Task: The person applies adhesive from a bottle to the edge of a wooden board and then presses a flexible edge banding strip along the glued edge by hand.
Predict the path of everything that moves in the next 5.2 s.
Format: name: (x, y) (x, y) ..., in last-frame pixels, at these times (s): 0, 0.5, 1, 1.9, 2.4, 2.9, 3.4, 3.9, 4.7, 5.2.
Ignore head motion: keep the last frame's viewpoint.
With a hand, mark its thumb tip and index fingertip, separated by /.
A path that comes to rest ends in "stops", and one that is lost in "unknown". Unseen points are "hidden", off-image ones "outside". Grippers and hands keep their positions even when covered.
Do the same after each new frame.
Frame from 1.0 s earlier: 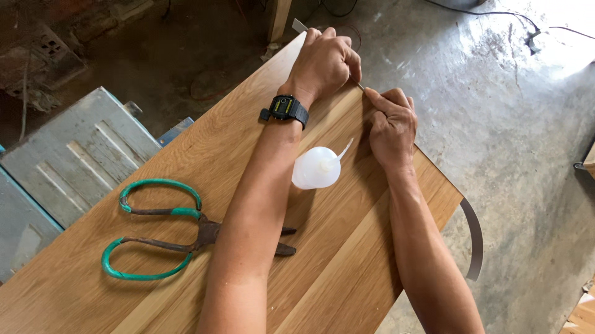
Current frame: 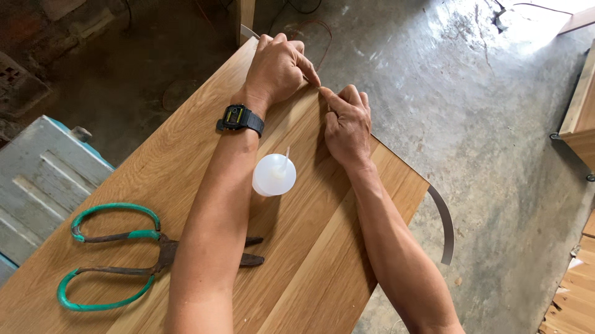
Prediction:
dark flexible edge banding strip: (379, 140) (379, 140) (377, 139) (377, 137) (372, 131) stops
left hand: (294, 68)/(325, 85) (285, 67)/(312, 72) (270, 53)/(285, 66) (258, 48)/(274, 56) (284, 60)/(301, 73) (277, 62)/(307, 74) (278, 63)/(307, 74) (277, 63)/(308, 73) (277, 64)/(307, 75) (241, 47)/outside
right hand: (338, 118)/(320, 93) (338, 118)/(322, 93) (339, 117)/(321, 93) (338, 117)/(321, 92) (320, 101)/(306, 80) (321, 99)/(303, 76) (322, 99)/(302, 76) (322, 99)/(302, 75) (321, 101)/(301, 76) (317, 106)/(303, 80)

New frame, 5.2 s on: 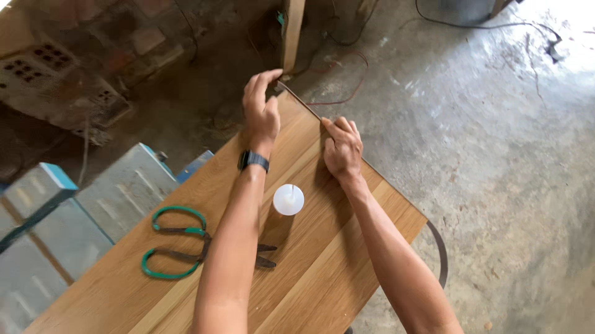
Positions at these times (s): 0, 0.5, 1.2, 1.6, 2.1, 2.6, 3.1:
dark flexible edge banding strip: (377, 172) (375, 168) (354, 151) (369, 167) (373, 166) (370, 165) (375, 166)
left hand: (274, 105)/(285, 71) (207, 216)/(200, 194) (246, 329)/(219, 312) (248, 327)/(221, 308) (251, 324)/(222, 305) stops
right hand: (332, 145)/(322, 125) (329, 140)/(320, 118) (314, 87)/(295, 100) (312, 85)/(296, 101) (322, 98)/(308, 105) (339, 111)/(323, 118) (367, 133)/(347, 141)

